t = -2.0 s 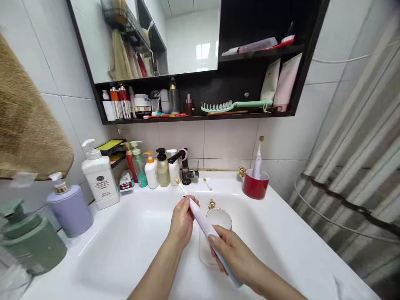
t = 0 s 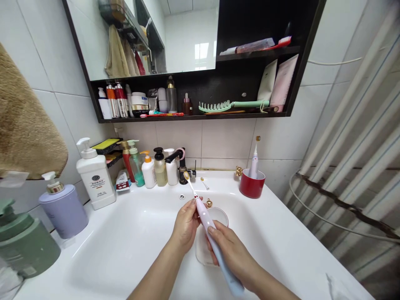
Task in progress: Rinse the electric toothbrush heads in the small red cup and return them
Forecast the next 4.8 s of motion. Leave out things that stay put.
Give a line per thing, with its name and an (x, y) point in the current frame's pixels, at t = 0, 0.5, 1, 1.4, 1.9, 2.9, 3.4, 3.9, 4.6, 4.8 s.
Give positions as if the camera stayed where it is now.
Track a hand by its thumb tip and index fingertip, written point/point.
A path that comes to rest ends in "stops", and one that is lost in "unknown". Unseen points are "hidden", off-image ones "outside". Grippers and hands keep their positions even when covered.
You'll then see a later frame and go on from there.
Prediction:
pink and blue electric toothbrush handle: (216, 243) (215, 242) (215, 243) (214, 242) (220, 197) (226, 166) (226, 166) (229, 164) stops
red cup with gold handle: (218, 218) (218, 218) (218, 218) (218, 218) (220, 234) (229, 185) (228, 182) stops
white toothbrush head: (191, 184) (191, 183) (192, 183) (193, 182) (226, 156) (227, 143) stops
left hand: (196, 200)/(202, 199) (196, 200)/(201, 199) (197, 200)/(202, 200) (199, 201)/(205, 202) (213, 237)/(216, 229) (228, 182)/(226, 180) (229, 175)/(226, 170) (236, 167)/(217, 147) (211, 170)/(232, 201) (210, 202)/(221, 230)
right hand: (211, 226)/(207, 239) (211, 226)/(205, 237) (211, 225)/(207, 239) (210, 225)/(207, 237) (220, 188)/(217, 186) (225, 164)/(223, 168) (226, 162)/(225, 162) (244, 167)/(251, 146) (258, 174)/(249, 199) (252, 179)/(252, 188)

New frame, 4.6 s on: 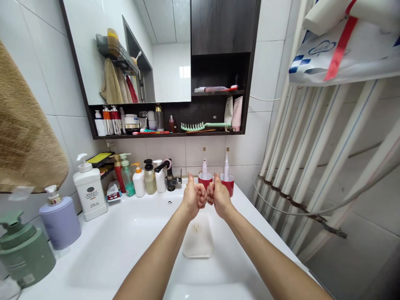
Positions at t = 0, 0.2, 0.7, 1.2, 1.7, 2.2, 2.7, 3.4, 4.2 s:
Hello Kitty electric toothbrush handle: (226, 172) (226, 172) (229, 177) (209, 206) (201, 203) (200, 237) (206, 235) (208, 237) (207, 238)
red cup with gold handle: (227, 185) (227, 185) (229, 193) (202, 223) (198, 227) (198, 221) (197, 214) stops
white toothbrush head: (227, 154) (227, 154) (228, 157) (217, 183) (203, 181) (206, 185) (216, 189) stops
left hand: (188, 175)/(201, 195) (190, 199)/(198, 219) (190, 214)/(194, 227) (202, 200)/(198, 194) (202, 197)/(203, 194) (206, 208)/(208, 207) (203, 213)/(214, 228) (207, 216)/(215, 230) (207, 216)/(214, 231)
right hand: (218, 175)/(213, 193) (219, 181)/(221, 187) (230, 191)/(231, 190) (205, 221)/(205, 219) (202, 225)/(199, 218) (205, 195)/(201, 195) (213, 194)/(211, 198) stops

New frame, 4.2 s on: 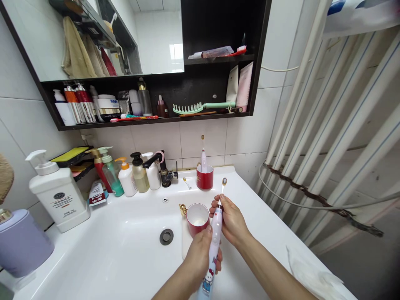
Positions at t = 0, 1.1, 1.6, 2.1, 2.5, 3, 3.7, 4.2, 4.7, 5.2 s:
Hello Kitty electric toothbrush handle: (212, 253) (186, 229) (187, 223) (196, 232) (211, 243) stops
white toothbrush head: (223, 189) (186, 182) (181, 182) stops
white toothbrush head: (187, 182) hidden hidden (193, 181) (224, 189) (223, 187) (220, 185) stops
left hand: (211, 224)/(221, 242) (179, 203)/(191, 214) (179, 203)/(191, 215) (191, 209)/(203, 224) (207, 220)/(217, 241) (207, 221)/(218, 240) (206, 221)/(218, 238) (206, 221)/(218, 237) (201, 218)/(218, 235) (201, 218)/(218, 235)
right hand: (220, 194)/(217, 198) (186, 185)/(187, 188) (183, 181)/(184, 179) (194, 185)/(193, 189) (222, 189)/(224, 197) (219, 192)/(222, 199) (218, 193)/(218, 199) (217, 193)/(216, 202) stops

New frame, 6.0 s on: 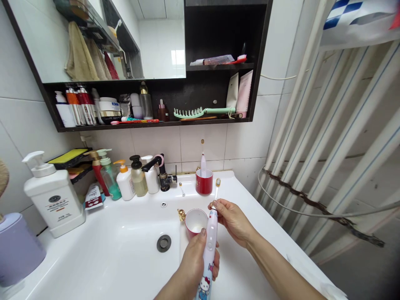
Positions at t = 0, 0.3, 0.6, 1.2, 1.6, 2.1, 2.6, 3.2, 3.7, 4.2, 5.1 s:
pink and blue electric toothbrush handle: (203, 167) (203, 167) (203, 167) (203, 167) (203, 167) (203, 167) (203, 167) (203, 167) (203, 167) (206, 178) (217, 198)
Hello Kitty electric toothbrush handle: (209, 253) (209, 252) (209, 252) (208, 254) (199, 247) (201, 206) (205, 209) (237, 173) (230, 167) (226, 167) (226, 167)
red cup with gold handle: (204, 182) (204, 182) (204, 182) (204, 182) (204, 182) (204, 182) (204, 182) (204, 182) (204, 182) (208, 196) (201, 226)
red cup with gold handle: (196, 224) (196, 224) (196, 224) (196, 224) (196, 224) (200, 234) (209, 235) (236, 193) (229, 185) (227, 182) (227, 182)
white toothbrush head: (202, 147) (202, 147) (202, 147) (202, 147) (202, 147) (202, 147) (202, 147) (202, 147) (202, 147) (205, 154) (222, 154)
white toothbrush head: (217, 191) (216, 192) (215, 192) (215, 191) (202, 184) (211, 166) (204, 177) (239, 148) (232, 148) (226, 147) (226, 147)
left hand: (199, 225)/(217, 242) (199, 224)/(217, 243) (199, 224)/(217, 244) (200, 224)/(215, 244) (195, 218)/(207, 232) (197, 237)/(197, 222) (205, 239)/(211, 236) (238, 190)/(236, 186) (228, 179)/(227, 174) (208, 198)/(209, 193) (207, 229)/(203, 218)
right hand: (214, 201)/(212, 209) (214, 203)/(212, 211) (212, 202)/(213, 212) (212, 200)/(213, 211) (200, 219)/(196, 217) (203, 196)/(202, 185) (204, 206)/(200, 197) (235, 169)/(232, 168) (228, 165)/(226, 165) (215, 175)/(217, 168) (229, 188)/(219, 189)

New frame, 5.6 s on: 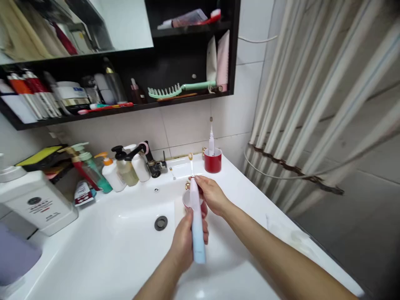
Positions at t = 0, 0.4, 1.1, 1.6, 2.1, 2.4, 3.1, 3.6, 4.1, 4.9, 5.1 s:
pink and blue electric toothbrush handle: (197, 221) (197, 221) (200, 225) (203, 225) (201, 226) (200, 227) (200, 227) (201, 228) (175, 208) (181, 213) (195, 218)
white toothbrush head: (191, 165) (200, 168) (202, 169) (203, 169) (204, 169) (205, 169) (207, 170) (211, 166) (179, 171) stops
white toothbrush head: (173, 173) (173, 173) (173, 173) (173, 173) (173, 173) (173, 173) (173, 173) (173, 173) (173, 173) (179, 168) (201, 163)
left hand: (191, 208)/(204, 216) (194, 207)/(204, 218) (197, 210)/(207, 223) (198, 211)/(209, 225) (198, 211)/(206, 223) (198, 212)/(207, 224) (197, 209)/(207, 222) (195, 208)/(207, 222) (169, 196)/(179, 204) (176, 197)/(188, 207) (190, 204)/(201, 216)
right hand: (196, 176)/(189, 179) (200, 175)/(195, 179) (201, 177)/(199, 180) (203, 177)/(200, 180) (204, 176)/(201, 181) (204, 176)/(202, 180) (204, 175)/(204, 180) (208, 171)/(206, 175) (178, 169)/(178, 171) (176, 172)/(177, 174) (197, 168)/(196, 174)

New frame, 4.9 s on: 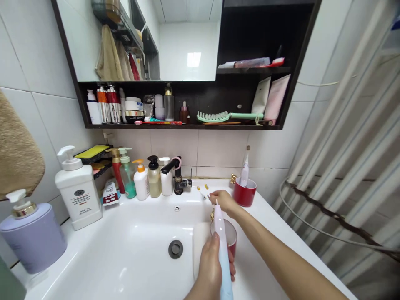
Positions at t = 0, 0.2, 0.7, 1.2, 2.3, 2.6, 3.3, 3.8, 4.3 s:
pink and blue electric toothbrush handle: (223, 252) (240, 264) (246, 270) (247, 271) (244, 267) (244, 267) (241, 268) (239, 268) (233, 217)
red cup with gold handle: (229, 238) (229, 238) (229, 238) (229, 238) (229, 238) (229, 238) (229, 238) (229, 238) (230, 251)
white toothbrush head: (209, 192) (240, 194) (253, 205) (251, 203) (248, 200) (247, 199) (247, 200) (241, 199) (234, 172)
left hand: (215, 229)/(226, 244) (232, 244)/(243, 263) (241, 253)/(249, 270) (239, 251)/(252, 271) (234, 246)/(249, 266) (234, 247)/(249, 268) (236, 247)/(244, 265) (232, 244)/(242, 262) (227, 261)/(228, 245)
right hand: (207, 195)/(207, 198) (237, 200)/(235, 206) (250, 206)/(251, 212) (248, 207)/(250, 216) (246, 209)/(241, 219) (245, 209)/(241, 219) (245, 209)/(240, 219) (242, 216)/(235, 224) (231, 204)/(229, 200)

